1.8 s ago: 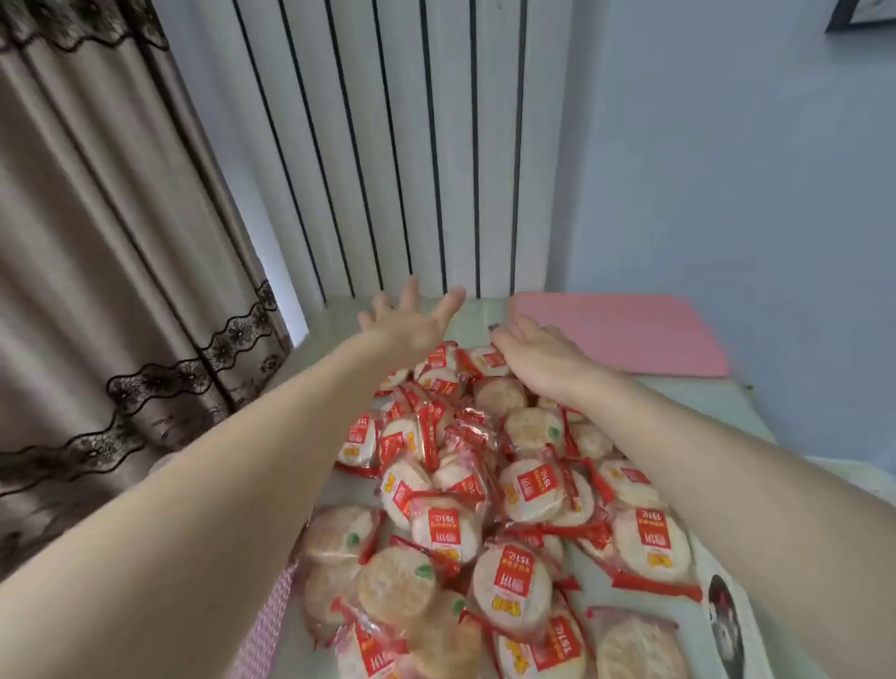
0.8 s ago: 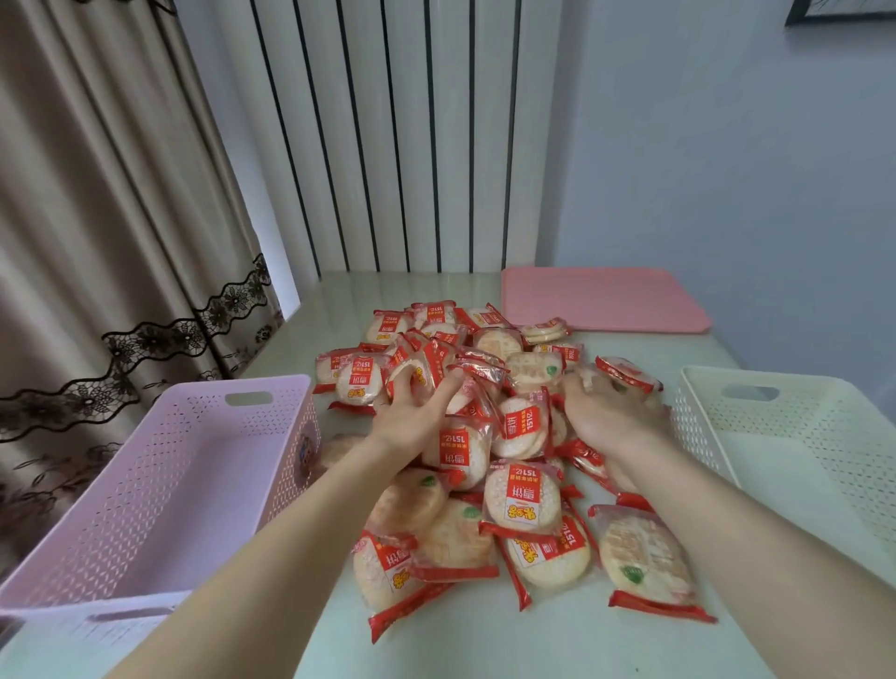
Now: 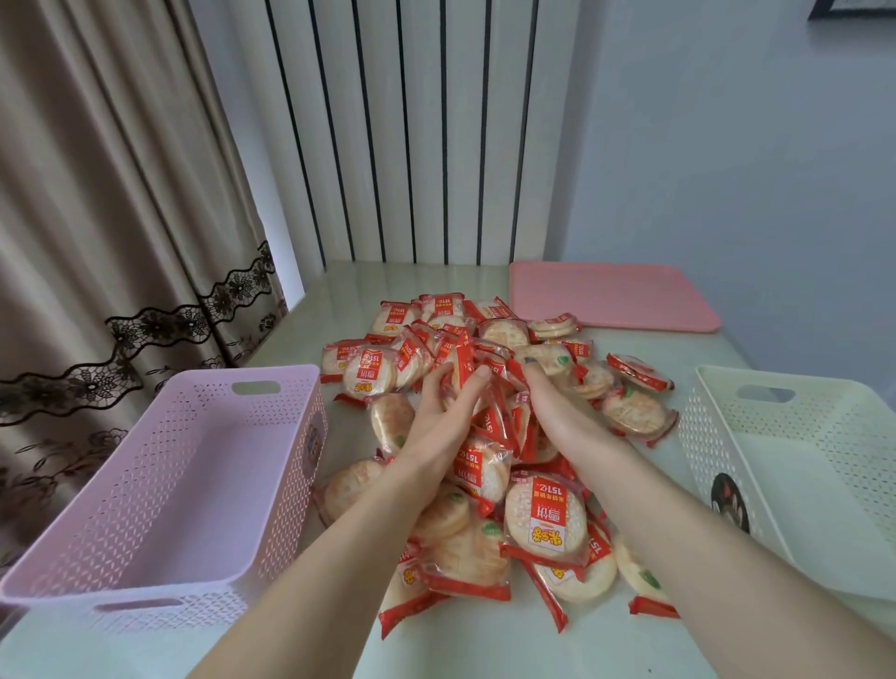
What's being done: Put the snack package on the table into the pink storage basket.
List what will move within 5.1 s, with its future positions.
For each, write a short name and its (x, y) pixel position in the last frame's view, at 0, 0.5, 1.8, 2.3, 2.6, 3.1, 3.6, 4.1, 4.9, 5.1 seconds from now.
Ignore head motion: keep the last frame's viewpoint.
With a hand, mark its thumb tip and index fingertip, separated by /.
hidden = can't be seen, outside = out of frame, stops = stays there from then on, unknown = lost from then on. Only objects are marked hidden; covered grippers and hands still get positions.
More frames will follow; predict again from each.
bunch of red rice cracker packets: (490, 417) (496, 413) (183, 361) (211, 503) (211, 503) hidden hidden hidden hidden hidden
red rice cracker packet: hidden hidden hidden hidden hidden (136, 434) (116, 439) (120, 417) (158, 408) (154, 408)
red rice cracker packet: hidden hidden hidden (252, 431) (252, 431) (257, 426) (269, 426) (264, 379) (277, 376) (277, 376)
left hand: (487, 363)/(457, 355) (504, 360)/(478, 354) unknown
right hand: (529, 355)/(530, 369) (516, 351)/(501, 367) (138, 251)/(165, 286) (212, 360)/(243, 412) (261, 379)/(259, 379) (275, 404)/(222, 386) (271, 429)/(267, 403) (278, 362)/(264, 356) (267, 429)/(239, 452) (266, 443)/(251, 457)

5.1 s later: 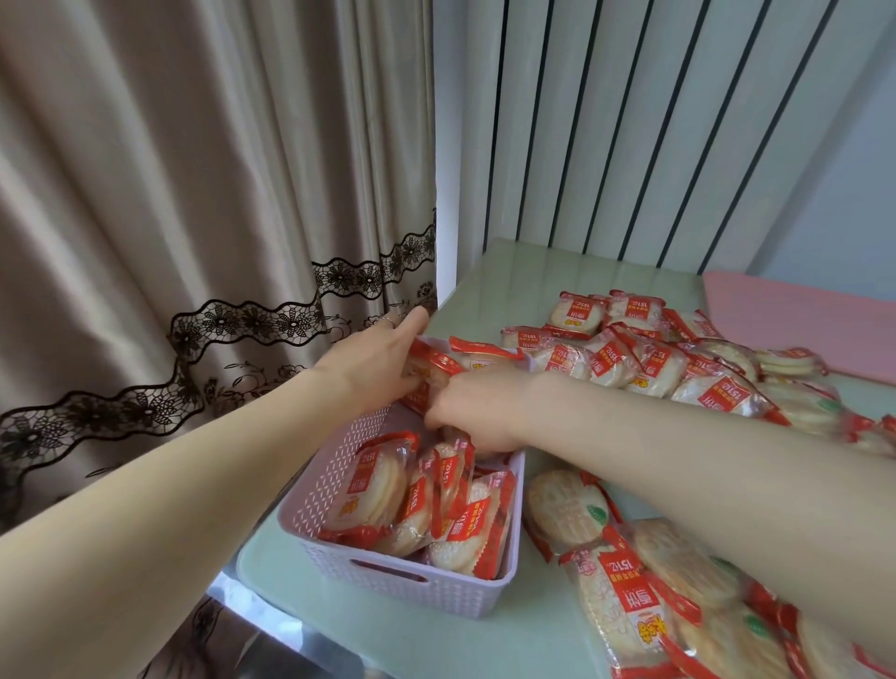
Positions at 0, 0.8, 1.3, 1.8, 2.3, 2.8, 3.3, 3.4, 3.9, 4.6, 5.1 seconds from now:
red rice cracker packet: (430, 375) (424, 371) (431, 379) (437, 377) (420, 398) (420, 398) (420, 398) (420, 398) hidden hidden hidden
red rice cracker packet: (469, 440) (456, 401) (484, 388) (478, 402) (472, 407) (479, 423) (479, 423) (479, 423) (479, 423) (488, 417) (482, 414)
red rice cracker packet: (371, 489) (371, 489) (371, 489) (371, 489) (372, 497) (379, 407) (426, 353) (431, 349) (430, 391) stops
left hand: (416, 374)/(418, 332) (412, 365)/(409, 336) (420, 381)/(427, 325) (423, 386)/(430, 332) (368, 469)/(406, 446) (391, 387)/(394, 357) (401, 357)/(386, 335) (396, 365)/(385, 340) (422, 386)/(418, 338) (422, 385)/(431, 349) (394, 385)/(432, 328)
right hand: (468, 422)/(447, 432) (471, 421)/(447, 401) (493, 371)/(486, 337) (478, 381)/(481, 346) (474, 379)/(459, 350) (457, 370)/(438, 373) (445, 371)/(451, 334) (447, 359)/(451, 327) (437, 375)/(440, 353) (502, 373)/(478, 372) (488, 386)/(467, 340)

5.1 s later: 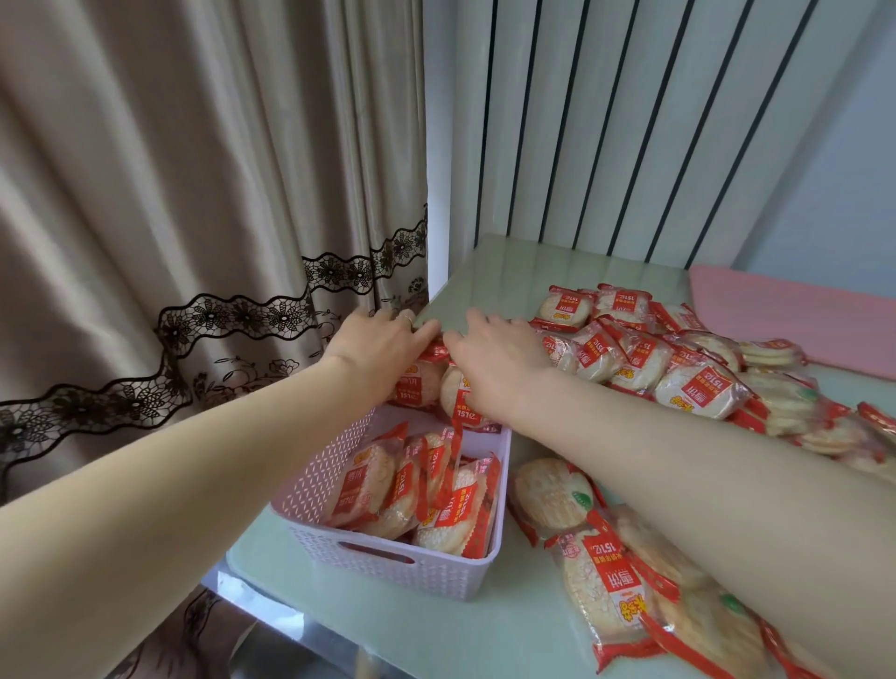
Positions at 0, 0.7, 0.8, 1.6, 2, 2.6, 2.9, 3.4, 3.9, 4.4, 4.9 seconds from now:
red rice cracker packet: (363, 483) (363, 483) (362, 482) (370, 425) (407, 381) (415, 394) (413, 392) hidden hidden hidden hidden
red rice cracker packet: (400, 497) (400, 497) (400, 493) (475, 418) (490, 359) (468, 405) (463, 407) (464, 411) (465, 416) (466, 422) hidden
red rice cracker packet: (440, 466) (440, 466) (440, 466) (440, 466) (440, 466) (440, 466) (440, 466) (410, 476) (398, 438) (375, 395) (406, 438)
red rice cracker packet: (458, 510) (458, 510) (458, 510) (458, 510) (458, 510) (458, 510) (458, 510) (459, 509) (473, 477) (474, 353) (470, 402)
left hand: (384, 377)/(421, 320) (375, 435)/(398, 416) (374, 456)/(393, 433) (386, 403)/(392, 395) (410, 363)/(420, 342) (408, 396)/(425, 330) (411, 396)/(425, 329) (407, 447)/(407, 413) (392, 427)/(428, 385) (390, 364)/(417, 338) (397, 406)/(438, 392)
right hand: (476, 377)/(455, 331) (447, 389)/(439, 391) (412, 440)/(418, 438) (489, 397)/(439, 377) (498, 359)/(473, 321) (486, 382)/(467, 341) (477, 388)/(466, 336) (454, 460)/(467, 456) (455, 472)/(452, 434) (478, 347)/(452, 283) (490, 390)/(462, 360)

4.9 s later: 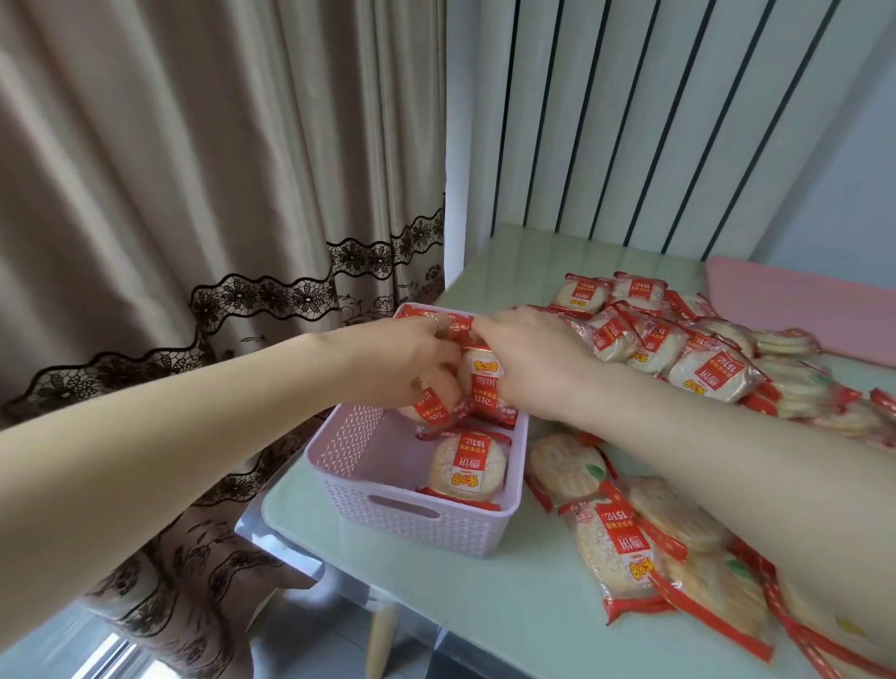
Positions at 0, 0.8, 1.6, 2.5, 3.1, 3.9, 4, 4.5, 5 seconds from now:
bunch of red rice cracker packets: (707, 571) (707, 571) (707, 571) (707, 571) (707, 571) (707, 571) (707, 571) (707, 571) (736, 562)
red rice cracker packet: (437, 396) (430, 381) (426, 375) hidden hidden hidden hidden hidden hidden
red rice cracker packet: (489, 378) (477, 395) (488, 380) hidden hidden hidden hidden hidden hidden
red rice cracker packet: (466, 466) (466, 466) (460, 472) (437, 383) (443, 389) (438, 388) (433, 390) hidden hidden
left hand: (420, 380)/(458, 367) (431, 380)/(461, 336) (418, 378)/(441, 297) (422, 387)/(426, 348) (443, 399)/(454, 308) (429, 410)/(454, 292) (446, 399)/(477, 279) (736, 650)/(725, 488) (737, 626)/(666, 469)
right hand: (509, 365)/(483, 337) (494, 370)/(480, 333) (441, 458)/(425, 447) (444, 386)/(450, 371) (480, 422)/(468, 412) (477, 381)/(467, 380) (533, 339)/(527, 338) (808, 488)/(810, 456) (850, 558)/(885, 533)

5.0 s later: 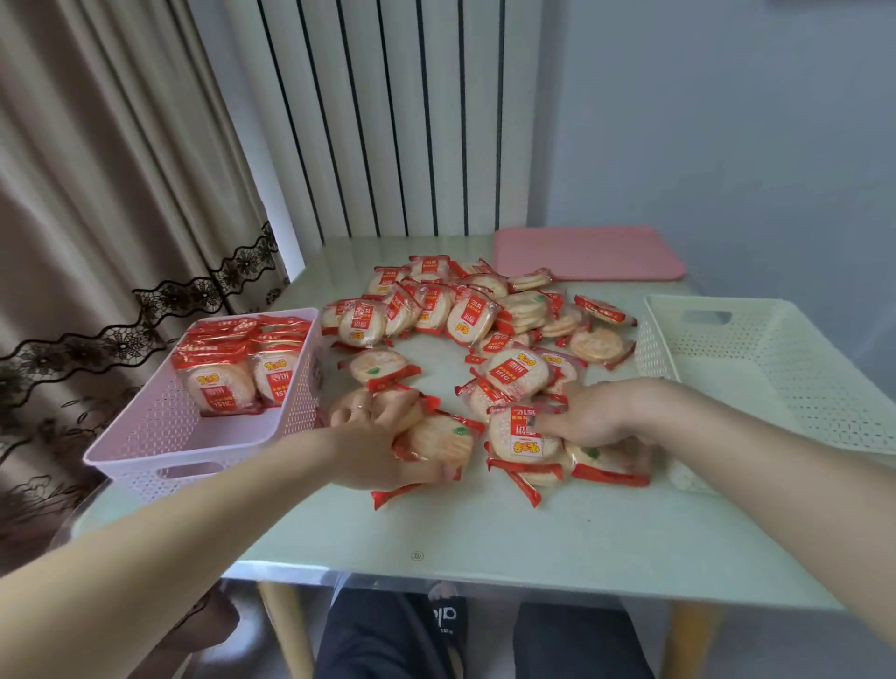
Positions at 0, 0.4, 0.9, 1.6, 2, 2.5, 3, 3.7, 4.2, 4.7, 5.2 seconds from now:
bunch of red rice cracker packets: (490, 441) (479, 445) (485, 441) (426, 320) (298, 299) (268, 420) hidden hidden hidden hidden hidden
red rice cracker packet: hidden hidden hidden hidden hidden (203, 380) (190, 380) (182, 382) stops
red rice cracker packet: hidden hidden hidden hidden hidden hidden (229, 391) (213, 382) (222, 357) (253, 344) (265, 346)
left hand: (454, 473)/(420, 389) (464, 467)/(422, 389) (507, 458)/(456, 388) (437, 319)/(405, 256) (292, 303)/(269, 247) (232, 433)/(245, 365) (224, 421)/(215, 364) (201, 344)/(229, 347) (211, 324)/(206, 325) (240, 403)/(253, 402) (241, 426)/(249, 424)
right hand: (528, 405)/(569, 386) (513, 408)/(533, 403) (503, 423)/(507, 421) (418, 282)/(411, 294) (266, 263)/(270, 286) (231, 373)/(261, 359) (255, 344)/(251, 348) (245, 380)/(234, 357) (201, 393)/(220, 327) (264, 353)/(249, 324) (243, 346)/(246, 324)

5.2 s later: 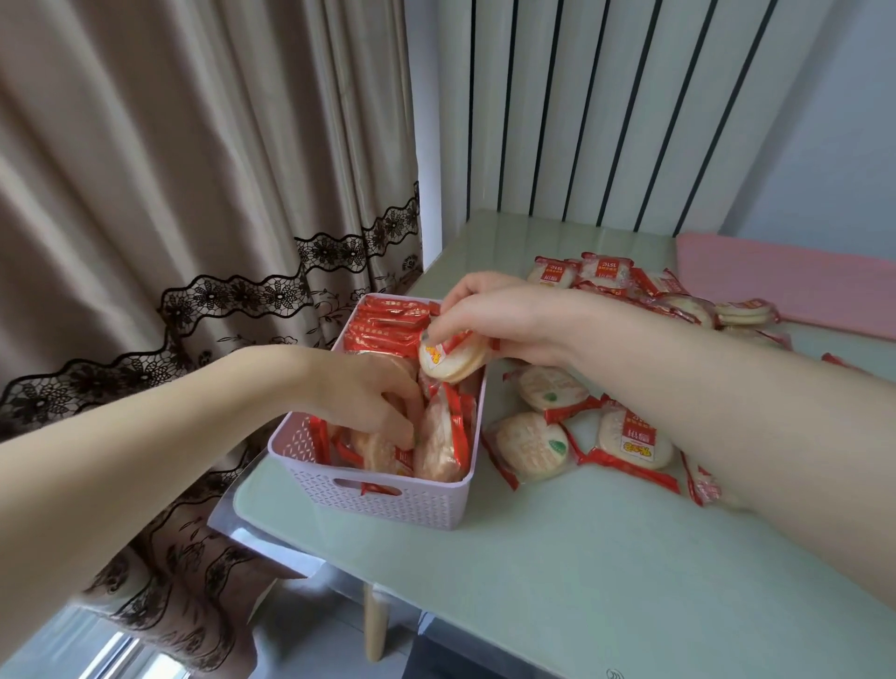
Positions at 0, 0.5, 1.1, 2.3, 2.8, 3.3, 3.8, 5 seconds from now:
red rice cracker packet: (454, 353) (454, 321) (432, 340) (409, 364) hidden hidden hidden hidden
red rice cracker packet: (332, 425) (332, 425) (332, 425) (332, 425) (321, 432) (333, 403) (340, 401) (378, 392)
left hand: (416, 441)/(423, 439) (404, 391)/(421, 388) (366, 372)/(374, 366) (381, 417)/(370, 398) (346, 407)/(363, 380) (338, 366)/(365, 340) (374, 363)/(371, 356) (376, 382)/(415, 349)
right hand: (433, 350)/(436, 321) (444, 312)/(452, 289) (438, 331)/(431, 310) (423, 353)/(412, 343) (392, 399)/(369, 406) (362, 455)/(375, 433) (386, 408)/(391, 394) (400, 440)/(392, 425)

